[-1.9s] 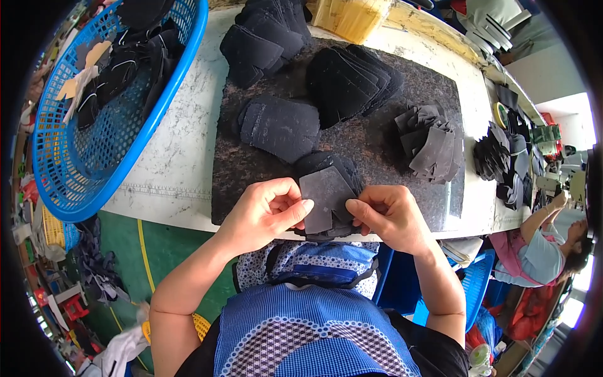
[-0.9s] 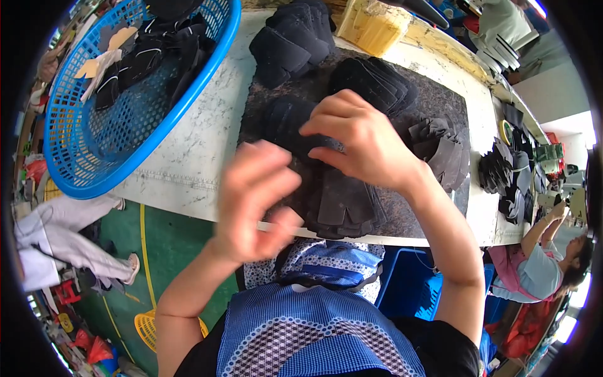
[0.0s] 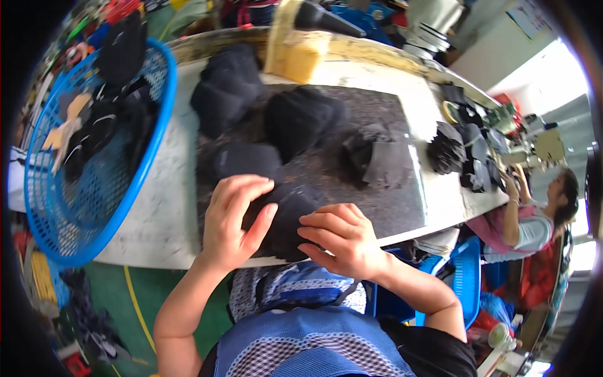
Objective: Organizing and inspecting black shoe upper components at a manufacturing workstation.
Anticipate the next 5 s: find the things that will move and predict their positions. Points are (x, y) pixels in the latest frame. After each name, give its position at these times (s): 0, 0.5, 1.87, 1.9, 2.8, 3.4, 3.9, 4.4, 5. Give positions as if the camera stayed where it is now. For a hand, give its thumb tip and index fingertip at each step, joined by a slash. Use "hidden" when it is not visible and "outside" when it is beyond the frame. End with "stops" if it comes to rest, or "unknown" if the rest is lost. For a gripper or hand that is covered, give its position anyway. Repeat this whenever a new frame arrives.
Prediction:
grey notched piece: (387, 164) (388, 159) (308, 305) (307, 302) (295, 221) (291, 228) (291, 228) hidden hidden
black fabric shoe piece: (247, 161) (247, 161) (247, 161) (247, 161) (247, 161) (242, 170) (294, 108) (277, 202) (277, 202)
grey notched piece: hidden hidden (385, 170) (385, 170) (385, 170) (385, 170) (386, 172) (386, 174) (411, 210)
left hand: (271, 206)/(269, 185) (370, 163)/(373, 151) (295, 303)/(293, 297) (291, 306)/(289, 305) (291, 236)/(275, 231) (297, 278)/(284, 237) (248, 191)/(243, 173) (364, 183)/(381, 150) (391, 262)/(392, 186)
right hand: (307, 247)/(306, 233) (386, 169)/(390, 150) (327, 296)/(324, 293) (326, 298)/(325, 297) (312, 225)/(324, 223) (252, 186)/(251, 174) (299, 142)/(310, 128) (399, 176)/(403, 159) (421, 235)/(431, 226)

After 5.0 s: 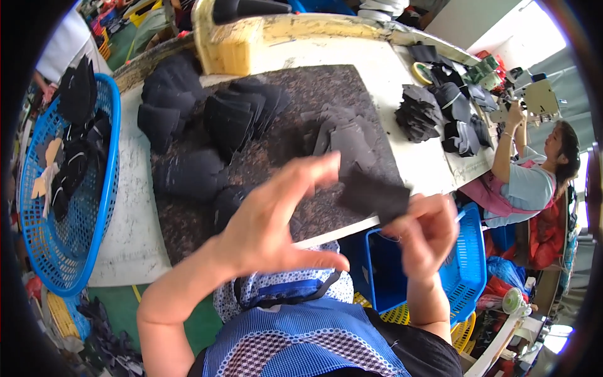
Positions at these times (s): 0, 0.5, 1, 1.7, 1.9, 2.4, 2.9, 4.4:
grey notched piece: (374, 196) (246, 229) (254, 228) (253, 227) hidden hidden hidden hidden
stack of paired black and grey pieces: (234, 209) (234, 209) (234, 209) (235, 222) (255, 217) (248, 236) (281, 211) (355, 80)
small pile of black fabric pieces: (190, 175) (190, 175) (190, 175) (190, 175) (190, 175) (190, 175) (190, 175) (207, 176)
black fabric shoe piece: (192, 174) (192, 174) (192, 174) (192, 174) (192, 174) (192, 174) (192, 174) (212, 175)
left hand: (351, 261)/(344, 170) (244, 242)/(244, 256) (248, 241)/(239, 242) (247, 245)/(241, 232) (257, 249)/(243, 234) (270, 261)/(214, 202) (298, 240)/(268, 186) (233, 205)/(201, 158)
right hand: (393, 224)/(404, 212) (267, 215)/(279, 217) (279, 216)/(281, 207) (269, 227)/(252, 211) (290, 204)/(297, 183) (276, 260)/(269, 212) (273, 225)/(286, 186) (244, 168)/(223, 142)

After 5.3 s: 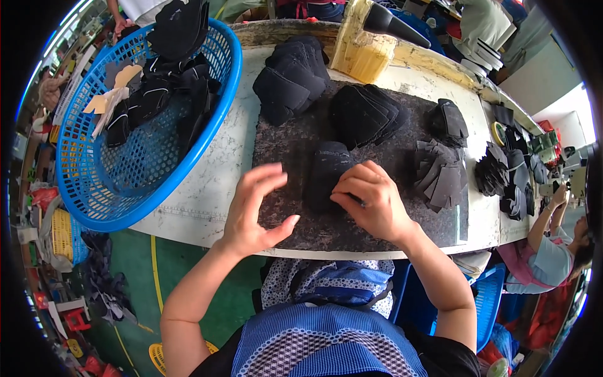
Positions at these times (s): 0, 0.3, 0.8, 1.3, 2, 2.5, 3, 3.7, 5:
black fabric shoe piece: (331, 174) (402, 148) (376, 231) (376, 231) (376, 231) (376, 231) (376, 231) hidden hidden
grey notched piece: (447, 185) (447, 185) (447, 185) (450, 179) (366, 290) (364, 233) (363, 224) hidden hidden
black fabric shoe piece: hidden (334, 174) (334, 174) (334, 174) (334, 174) (334, 174) (334, 174) (388, 198) (364, 203)
grey notched piece: hidden hidden hidden hidden (445, 178) (445, 178) (445, 178) (445, 178) (414, 264)
left hand: (296, 218)/(288, 183) (330, 211)/(336, 186) (412, 194)/(428, 160) (426, 183)/(428, 155) (355, 296)/(346, 309) (352, 239)/(337, 243) (355, 271)/(374, 240) (328, 211)/(334, 190) (403, 271)/(425, 212)
right hand: (338, 199)/(343, 192) (421, 160)/(424, 157) (436, 199)/(456, 184) (432, 201)/(443, 195) (373, 305)/(376, 293) (375, 245)/(382, 249) (395, 213)/(402, 202) (395, 236)/(397, 225) (434, 256)/(443, 255)

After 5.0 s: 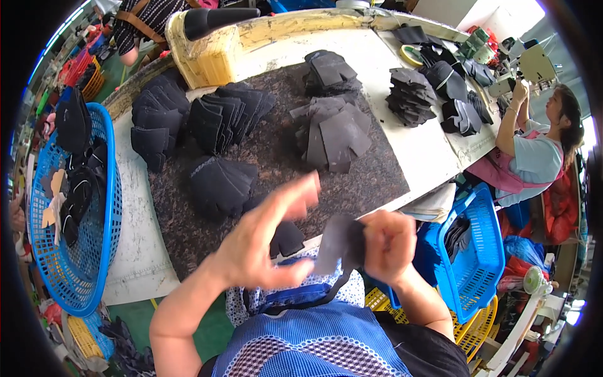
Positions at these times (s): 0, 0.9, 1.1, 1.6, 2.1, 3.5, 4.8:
grey notched piece: (341, 244) (281, 228) (280, 227) (270, 232) hidden hidden hidden
black fabric shoe piece: (219, 186) (219, 186) (219, 186) (217, 177) (274, 234) (274, 234) hidden
grey notched piece: (343, 138) (343, 138) (343, 138) (343, 138) (343, 138) (271, 235) (272, 231)
black fabric shoe piece: hidden hidden hidden hidden (207, 183) (207, 183) (216, 121)
left hand: (316, 263)/(313, 188) (270, 229)/(261, 235) (267, 244)/(275, 232) (224, 233)/(215, 221) (269, 205)/(268, 184) (264, 238)/(258, 248) (239, 219)/(227, 198)
right hand: (362, 228)/(369, 224) (295, 233)/(312, 234) (304, 221)/(314, 208) (230, 184)/(231, 179) (328, 210)/(326, 192) (290, 232)/(302, 234) (240, 117)/(241, 114)

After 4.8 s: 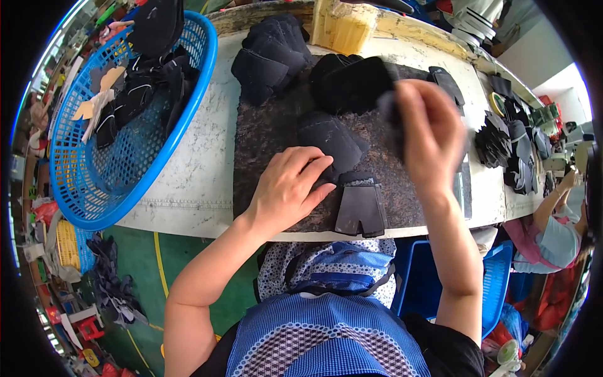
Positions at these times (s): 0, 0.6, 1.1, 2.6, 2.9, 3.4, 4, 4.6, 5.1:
black fabric shoe piece: (367, 85) (359, 215) (359, 215) (359, 215) hidden hidden hidden hidden hidden
grey notched piece: hidden (448, 145) (453, 149) (362, 208) (365, 212) (365, 212) hidden hidden hidden
black fabric shoe piece: (328, 141) (328, 141) (328, 141) (328, 141) (322, 143) (396, 102) (356, 177) stops
grey notched piece: hidden hidden hidden (449, 154) (449, 154) (451, 153) (454, 152) (415, 204) (363, 206)
left hand: (327, 186)/(328, 160) (411, 158)/(412, 131) (426, 165)/(421, 136) (350, 209)/(338, 208) (342, 218)/(350, 211) (320, 173)/(325, 162) (419, 157)/(448, 134) (406, 210)/(399, 213) (353, 208)/(337, 219)
right hand: (392, 94)/(391, 92) (420, 168)/(437, 151) (432, 157)/(450, 157) (371, 214)/(388, 216) (334, 172)/(337, 154) (413, 139)/(418, 134) (420, 179)/(444, 167) (404, 238)/(423, 225) (377, 206)/(382, 215)

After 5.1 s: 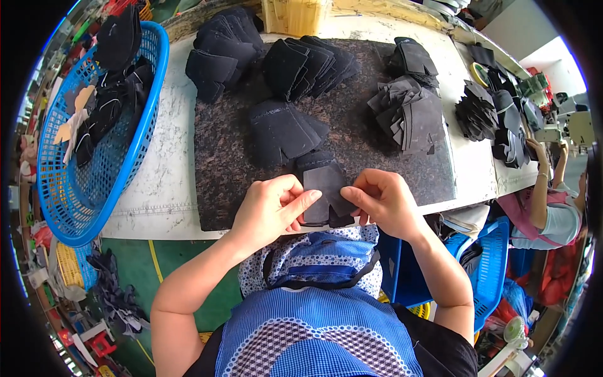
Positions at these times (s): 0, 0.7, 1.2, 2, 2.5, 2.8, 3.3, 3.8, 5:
black fabric shoe piece: (283, 131) (278, 127) (352, 139) (322, 168) (322, 168) (322, 168) (322, 168) (322, 168) hidden
grey notched piece: (424, 124) (424, 124) (424, 121) (425, 116) (443, 131) (388, 218) (333, 198) (330, 195) hidden
black fabric shoe piece: hidden hidden (283, 132) (283, 132) (283, 132) (283, 132) (283, 132) (283, 132) (328, 192)
left hand: (317, 196)/(303, 209) (271, 197)/(261, 195) (275, 165)/(280, 143) (395, 146)/(404, 126) (403, 146)/(407, 108) (381, 239)/(369, 215) (325, 206)/(310, 217) (319, 210)/(307, 203) (296, 148)/(297, 135)
right hand: (344, 192)/(353, 200) (293, 152)/(293, 137) (379, 148)/(390, 131) (424, 122)/(430, 110) (464, 132)/(465, 127) (404, 204)/(411, 190) (355, 204)/(362, 214) (352, 205)/(358, 194) (361, 206)/(359, 193)

